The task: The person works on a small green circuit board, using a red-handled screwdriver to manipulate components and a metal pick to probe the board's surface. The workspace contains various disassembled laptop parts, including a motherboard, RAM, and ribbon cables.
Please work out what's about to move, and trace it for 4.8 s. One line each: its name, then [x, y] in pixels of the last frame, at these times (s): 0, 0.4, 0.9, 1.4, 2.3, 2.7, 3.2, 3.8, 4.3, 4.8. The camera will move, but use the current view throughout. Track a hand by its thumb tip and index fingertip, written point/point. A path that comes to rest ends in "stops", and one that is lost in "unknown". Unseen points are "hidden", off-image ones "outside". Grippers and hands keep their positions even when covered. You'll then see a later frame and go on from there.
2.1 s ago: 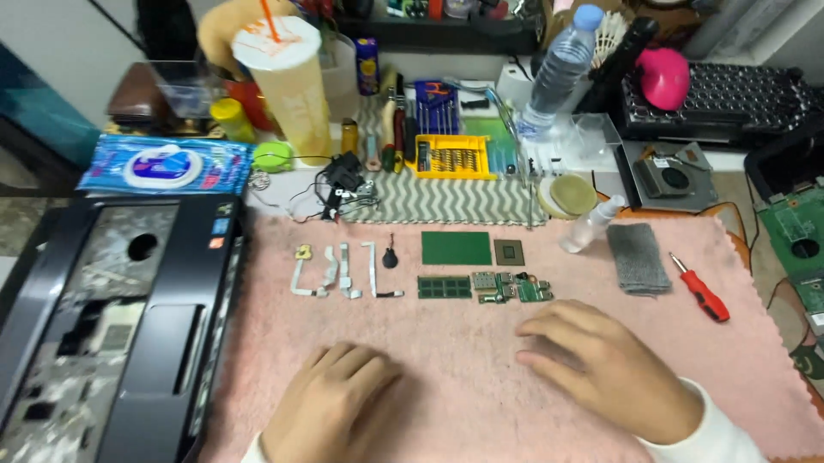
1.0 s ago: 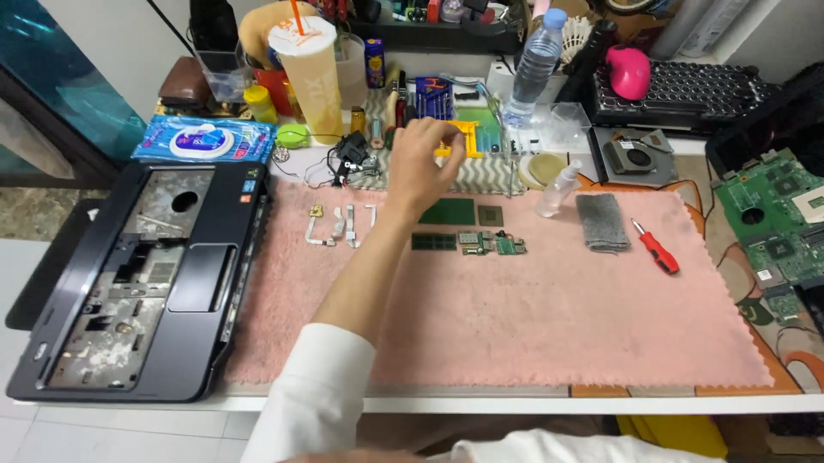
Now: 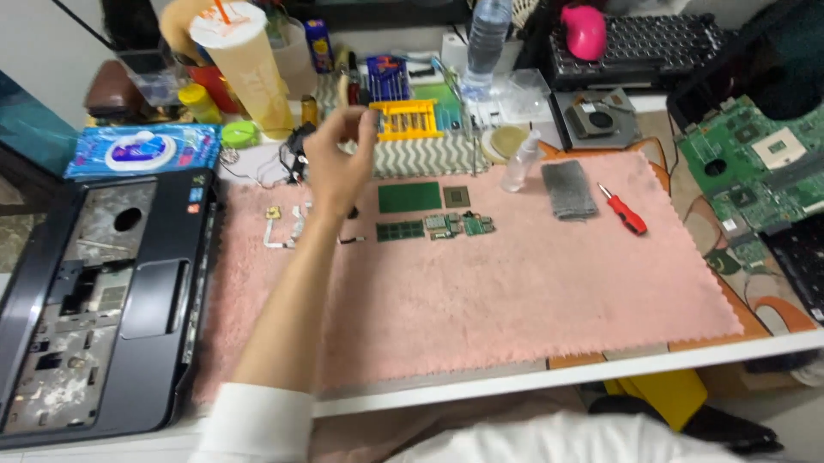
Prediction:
left hand: [368, 114]/[377, 123] [491, 276]/[534, 213] [725, 438]/[743, 451] [490, 368]/[492, 316] [358, 306]/[351, 296] [399, 171]/[446, 187] [341, 181]/[376, 248] [420, 260]/[413, 258] [376, 190]/[378, 177] [382, 204]/[372, 184]

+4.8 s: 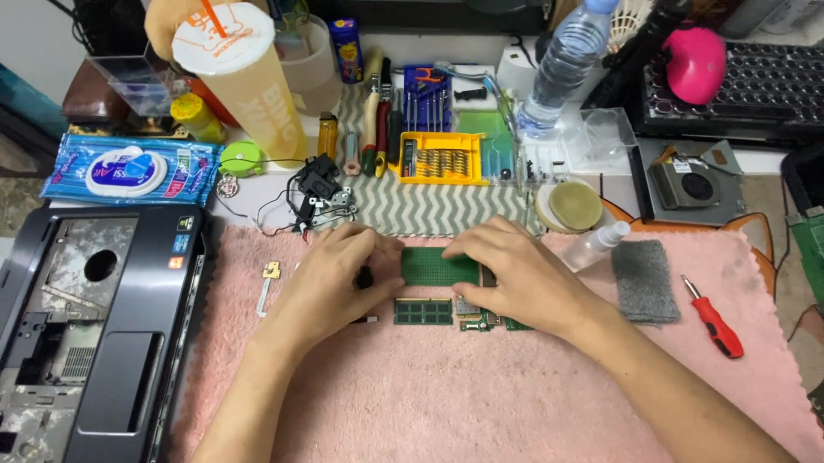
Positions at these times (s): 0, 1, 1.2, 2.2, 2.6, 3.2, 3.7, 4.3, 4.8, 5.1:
small clear spray bottle: [594, 246] [594, 246] [594, 246] [594, 246] [594, 246] [594, 246] [594, 246] [590, 251] [660, 201] [651, 202]
thin metal pick: hidden hidden hidden hidden hidden [442, 308] [426, 279] [435, 302] [427, 284] [425, 282]
left hand: [398, 287]/[388, 263] [424, 292]/[419, 267] [426, 290]/[425, 261] [406, 267]/[405, 256] [373, 239]/[377, 225] [443, 315]/[439, 269] [426, 287]/[431, 279] [423, 288]/[419, 314] [418, 289]/[419, 289] [418, 285]/[413, 285]
right hand: [454, 292]/[444, 258] [520, 315]/[510, 299] [476, 277]/[472, 263] [420, 108]/[436, 100] [406, 101]/[424, 120] [442, 298]/[445, 300] [540, 366]/[530, 352] [595, 261]/[603, 233] [662, 195]/[681, 191] [655, 201]/[670, 192]

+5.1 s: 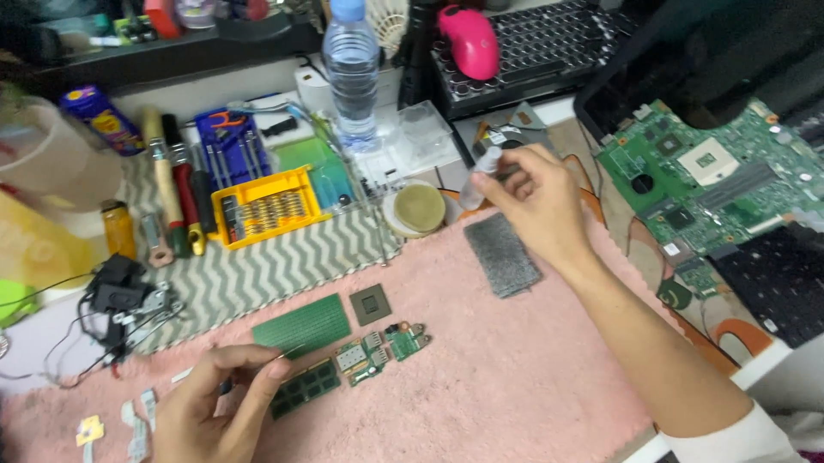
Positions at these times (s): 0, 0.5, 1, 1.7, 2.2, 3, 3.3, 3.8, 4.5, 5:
thin metal pick: [286, 354] [280, 346] [276, 352] hidden hidden [281, 428] hidden hidden hidden hidden
small black round magnet: [344, 201] [344, 201] [344, 201] [327, 242] [311, 280] [336, 357] [339, 288] [342, 199] stops
long thin metal rod: [380, 237] [380, 237] [380, 237] [380, 237] [380, 237] [380, 237] [380, 237] [380, 237] [375, 235] [360, 208]
left hand: [277, 361]/[273, 363] [272, 360]/[281, 345] [276, 369]/[277, 349] [237, 363]/[239, 316] [275, 368]/[277, 348] [308, 386]/[308, 375] [313, 385]/[315, 367] [310, 381]/[314, 362] stops
right hand: [476, 180]/[487, 166] [468, 190]/[469, 190] [339, 185]/[339, 188] [340, 205]/[346, 199] [308, 288]/[302, 279] [330, 367]/[326, 362] [357, 287]/[352, 272] [334, 211]/[337, 192] [386, 250]/[365, 243] [363, 207]/[352, 207]

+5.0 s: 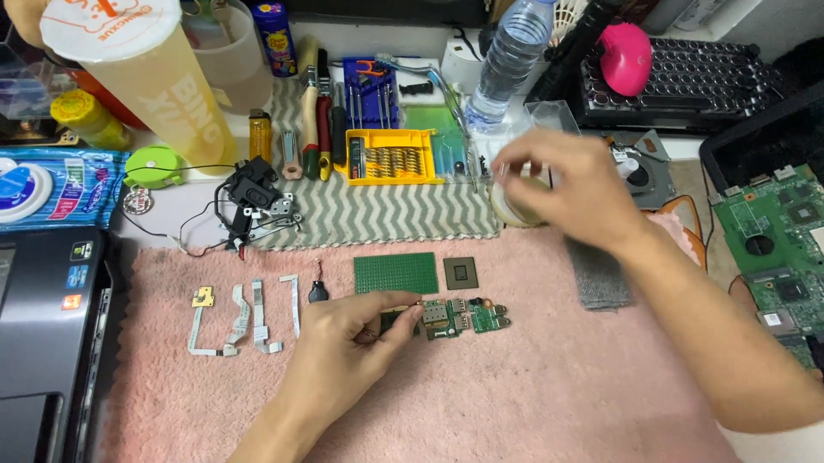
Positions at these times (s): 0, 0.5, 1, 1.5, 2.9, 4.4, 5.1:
long thin metal rod: [493, 180] [481, 168] [472, 165] [471, 165] [473, 173] stops
left hand: [417, 316]/[420, 300] [415, 315]/[417, 301] [416, 316]/[418, 301] [411, 313]/[415, 302] [378, 277]/[382, 280] [418, 319]/[419, 315] [478, 353]/[478, 354]
right hand: [501, 178]/[492, 175] [493, 138]/[497, 140] [466, 149]/[472, 124] [464, 148]/[466, 141] [351, 89]/[358, 72] [536, 298]/[525, 281] [642, 291]/[653, 271]

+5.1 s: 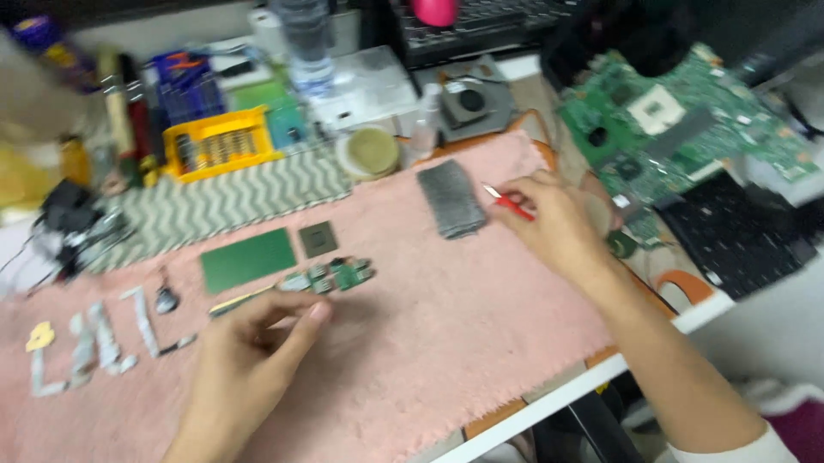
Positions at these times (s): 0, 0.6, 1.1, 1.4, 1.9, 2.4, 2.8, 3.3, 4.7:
red-handled screwdriver: [512, 205] [434, 228] [342, 256] [322, 256] [343, 247] [348, 189] [333, 264] [325, 278] [393, 222]
thin metal pick: hidden [193, 319] [192, 325] [199, 343] [210, 342] [198, 333] [200, 339] [213, 345] hidden
short silver screwdriver bit: [487, 188] [420, 212] [349, 238] [296, 257] [322, 245] [322, 188] stops
left hand: [321, 311]/[328, 312] [263, 293]/[284, 290] [256, 295]/[282, 286] [282, 310]/[286, 279] [296, 308]/[291, 300] [279, 300]/[284, 290] [276, 301]/[283, 287] [293, 312]/[295, 298] [230, 336]/[228, 281]
right hand: [493, 210]/[500, 189] [342, 250]/[337, 249] [336, 257]/[328, 249] [313, 265]/[300, 248] [326, 254]/[314, 236] [332, 201]/[320, 174] [336, 280]/[325, 273] [327, 304]/[326, 294] [360, 246]/[396, 245]

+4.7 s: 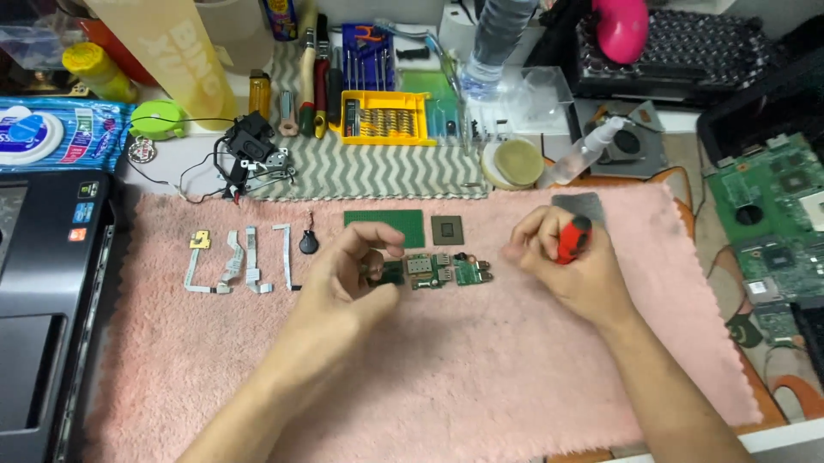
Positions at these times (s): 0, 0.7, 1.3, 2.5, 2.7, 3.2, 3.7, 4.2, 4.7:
red-handled screwdriver: [572, 239] [559, 286] [572, 251] [552, 312] [553, 307] [545, 310] [551, 298] [582, 254] [545, 257]
small green circuit board with ports: [471, 270] [471, 270] [471, 270] [471, 311] [467, 318] [452, 322] [442, 324] [437, 337] [456, 325]
thin metal pick: hidden hidden hidden [415, 325] [413, 326] [422, 332] [422, 336] [427, 329] [432, 323]
left hand: [391, 293]/[397, 243] [412, 263]/[409, 263] [458, 331]/[448, 325] [458, 325]/[449, 285] [461, 334]/[445, 299] [465, 331]/[458, 285] [466, 334]/[453, 300] [464, 356]/[441, 316] [458, 338]/[459, 313]
right hand: [513, 250]/[551, 261] [505, 318]/[560, 292] [526, 239]/[515, 251] [485, 329]/[529, 298] [486, 328]/[528, 298] [476, 330]/[517, 315] [483, 329]/[524, 308] [600, 218]/[556, 255] [505, 270]/[507, 246]

